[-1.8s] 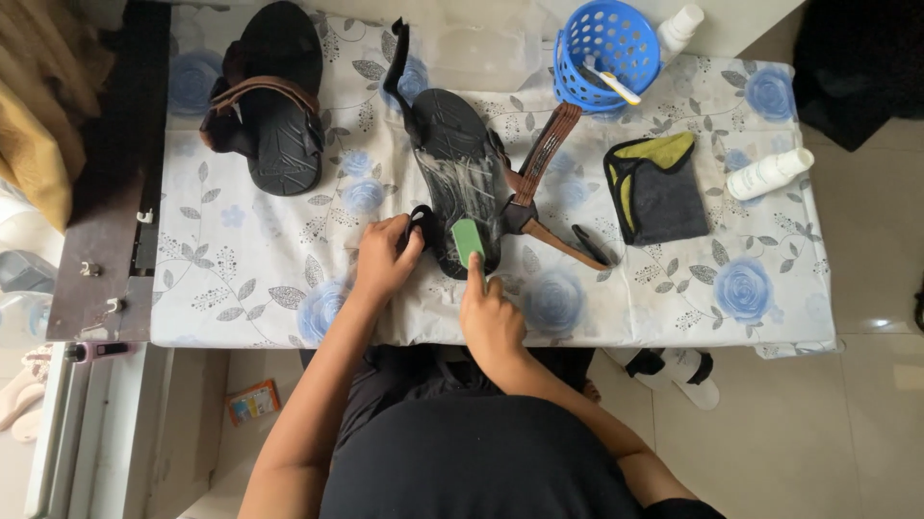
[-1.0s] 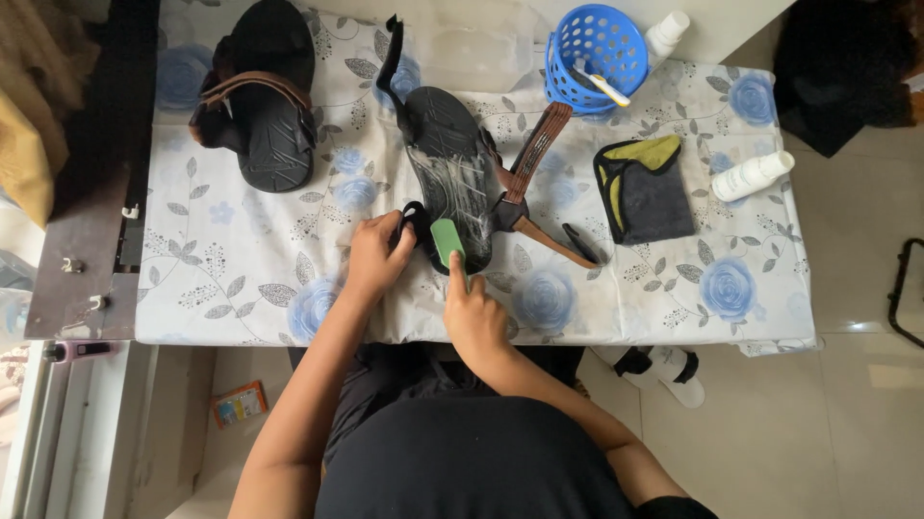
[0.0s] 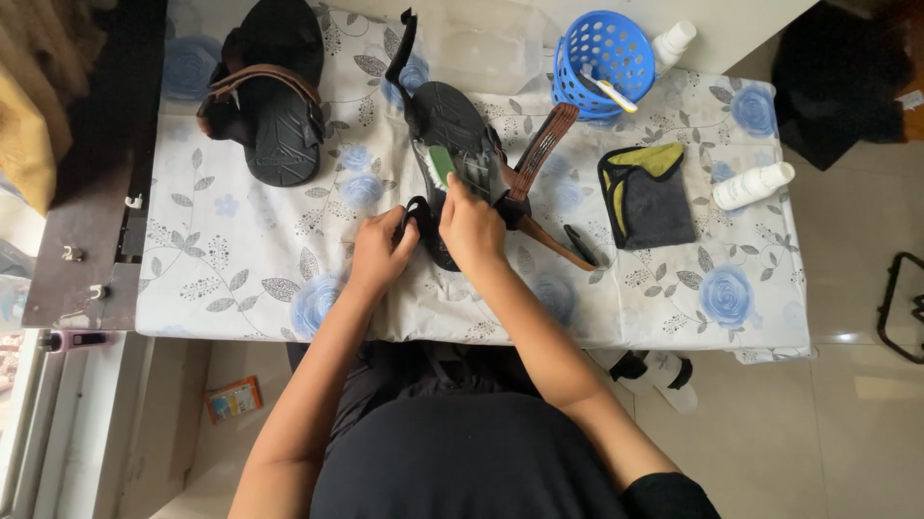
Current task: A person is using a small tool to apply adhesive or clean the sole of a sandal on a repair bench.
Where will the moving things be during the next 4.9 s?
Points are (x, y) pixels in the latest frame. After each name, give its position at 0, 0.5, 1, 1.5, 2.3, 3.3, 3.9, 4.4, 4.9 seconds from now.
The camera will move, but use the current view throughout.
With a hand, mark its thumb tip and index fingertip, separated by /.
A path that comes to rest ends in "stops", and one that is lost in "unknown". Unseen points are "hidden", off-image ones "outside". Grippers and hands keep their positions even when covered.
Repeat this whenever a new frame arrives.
green scrub brush: (442, 166) (447, 211) (464, 205) (461, 165) (475, 165) (481, 220) (478, 220) (473, 168) (474, 209)
right hand: (449, 199)/(450, 177) (453, 260)/(453, 226) (468, 248)/(472, 220) (468, 193)/(470, 176) (479, 200)/(484, 178) (483, 263)/(488, 238) (482, 262)/(487, 238) (475, 207)/(481, 181) (476, 250)/(483, 224)

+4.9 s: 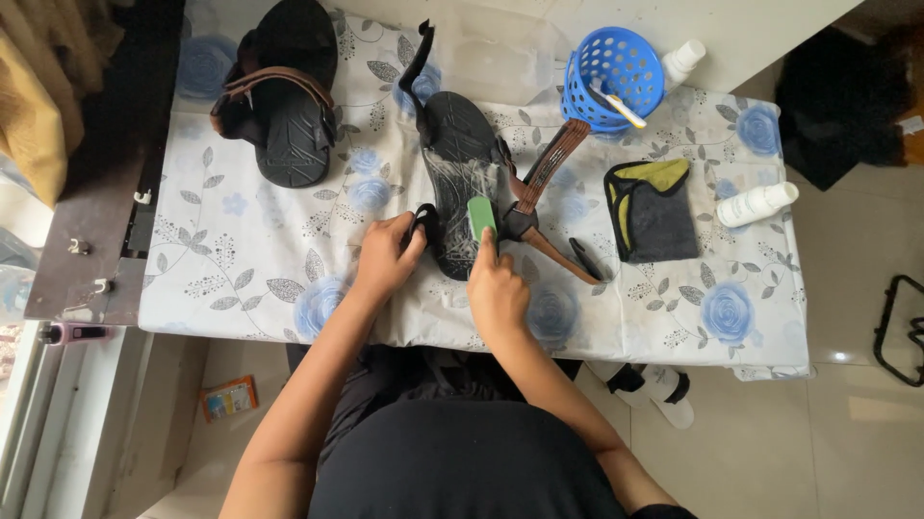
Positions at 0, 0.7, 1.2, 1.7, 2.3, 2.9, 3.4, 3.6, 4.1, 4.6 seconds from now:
green scrub brush: (481, 218) (484, 233) (480, 205) (476, 194) (485, 223) (484, 202) (481, 184) (483, 181) (486, 206) (488, 222)
right hand: (482, 258)/(490, 233) (488, 275)/(493, 251) (480, 252)/(488, 222) (475, 237)/(481, 209) (486, 264)/(491, 237) (486, 242)/(493, 216) (484, 222)/(489, 201) (485, 221)/(490, 199) (487, 242)/(493, 220) (490, 262)/(495, 237)

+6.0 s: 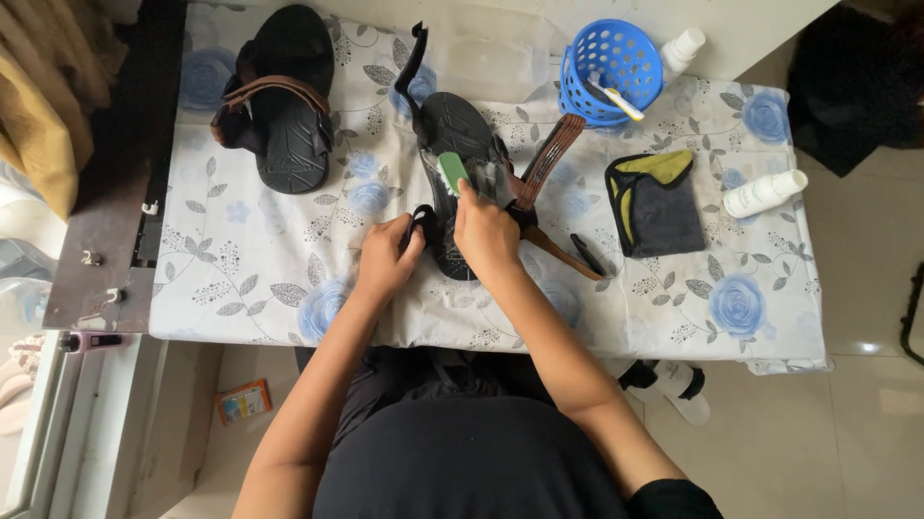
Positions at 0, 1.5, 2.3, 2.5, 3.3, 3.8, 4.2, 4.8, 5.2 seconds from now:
green scrub brush: (453, 172) (440, 175) (437, 164) (457, 210) (452, 198) (433, 162) (459, 221) (453, 199) (445, 192)
right hand: (460, 206)/(463, 185) (448, 220)/(448, 189) (449, 202)/(448, 174) (465, 259)/(465, 225) (456, 243)/(458, 211) (439, 201)/(441, 173) (463, 267)/(465, 233) (458, 249)/(460, 215) (450, 238)/(453, 204)

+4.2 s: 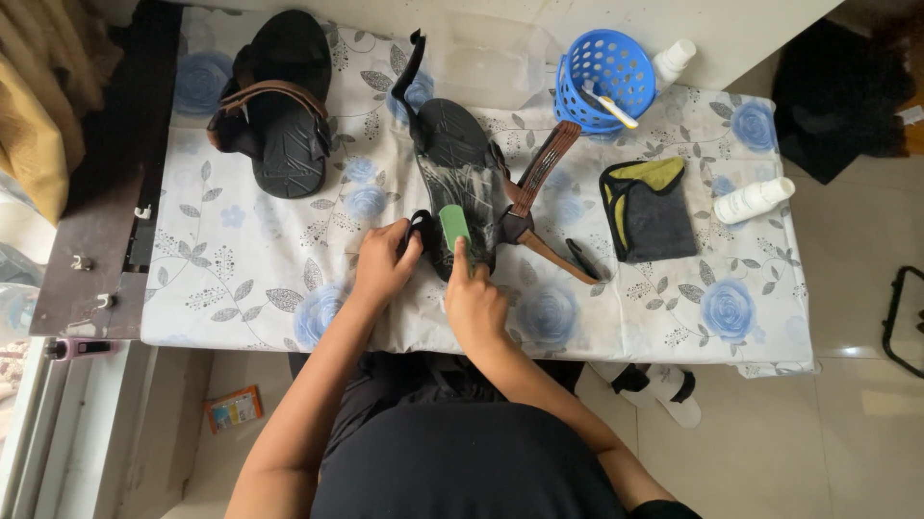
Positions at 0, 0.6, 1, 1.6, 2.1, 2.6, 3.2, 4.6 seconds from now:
green scrub brush: (455, 226) (448, 205) (440, 198) (448, 226) (453, 202) (442, 178) (464, 204) (483, 218)
right hand: (459, 272)/(460, 239) (454, 255)/(455, 221) (445, 244)/(448, 210) (453, 271)/(456, 239) (461, 238)/(460, 212) (451, 217)/(453, 190) (472, 239)/(474, 213) (486, 257)/(490, 233)

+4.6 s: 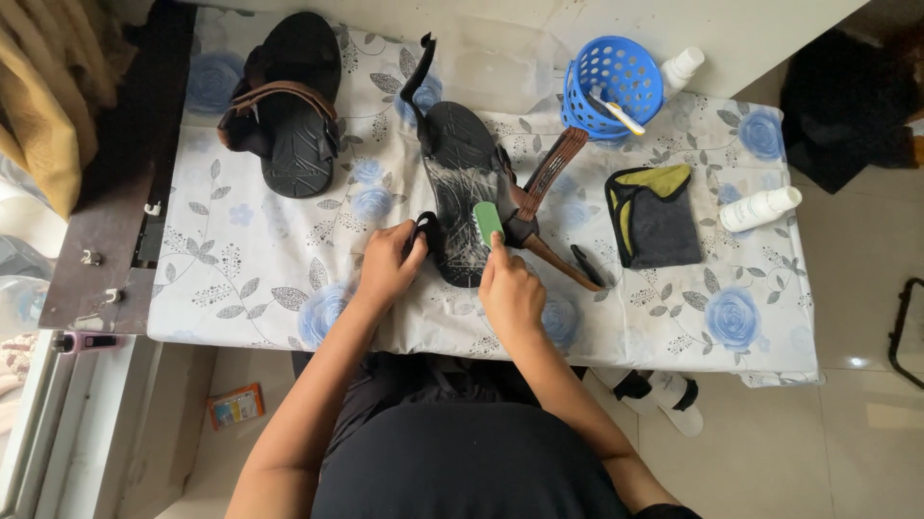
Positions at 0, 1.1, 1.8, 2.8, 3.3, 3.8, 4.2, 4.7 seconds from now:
green scrub brush: (488, 222) (492, 177) (490, 174) (491, 220) (485, 174) (487, 212) (486, 188) (486, 185)
right hand: (491, 260)/(494, 237) (490, 216)/(498, 190) (490, 215)/(496, 187) (488, 272)/(497, 233) (482, 215)/(491, 183) (487, 255)/(493, 223) (484, 230)/(492, 203) (483, 223)/(492, 196)

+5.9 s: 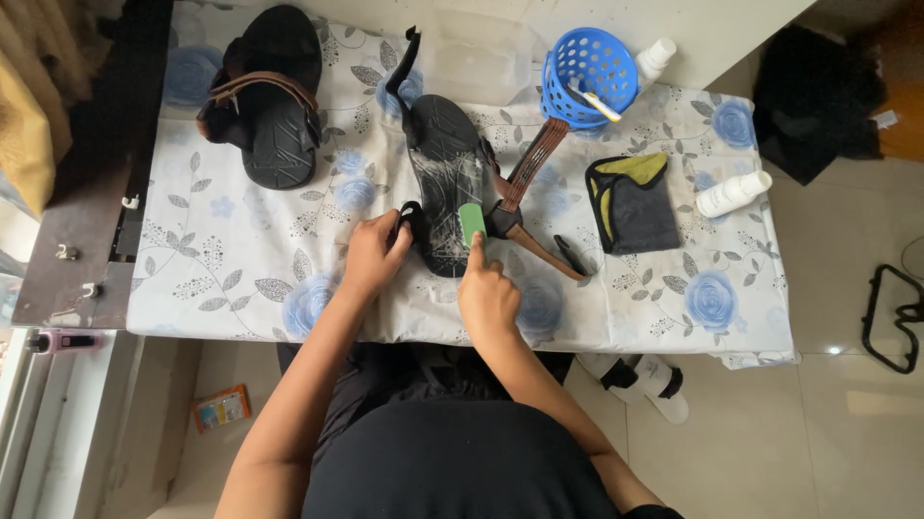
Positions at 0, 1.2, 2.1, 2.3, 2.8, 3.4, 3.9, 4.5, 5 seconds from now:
green scrub brush: (472, 223) (465, 177) (462, 191) (467, 230) (457, 178) (452, 178) (462, 224) (455, 200) (437, 177)
right hand: (474, 273)/(479, 238) (465, 222)/(472, 188) (464, 231)/(471, 205) (469, 272)/(474, 244) (460, 224)/(464, 188) (455, 223)/(456, 190) (466, 276)/(469, 239) (460, 247)/(463, 212) (441, 222)/(443, 188)

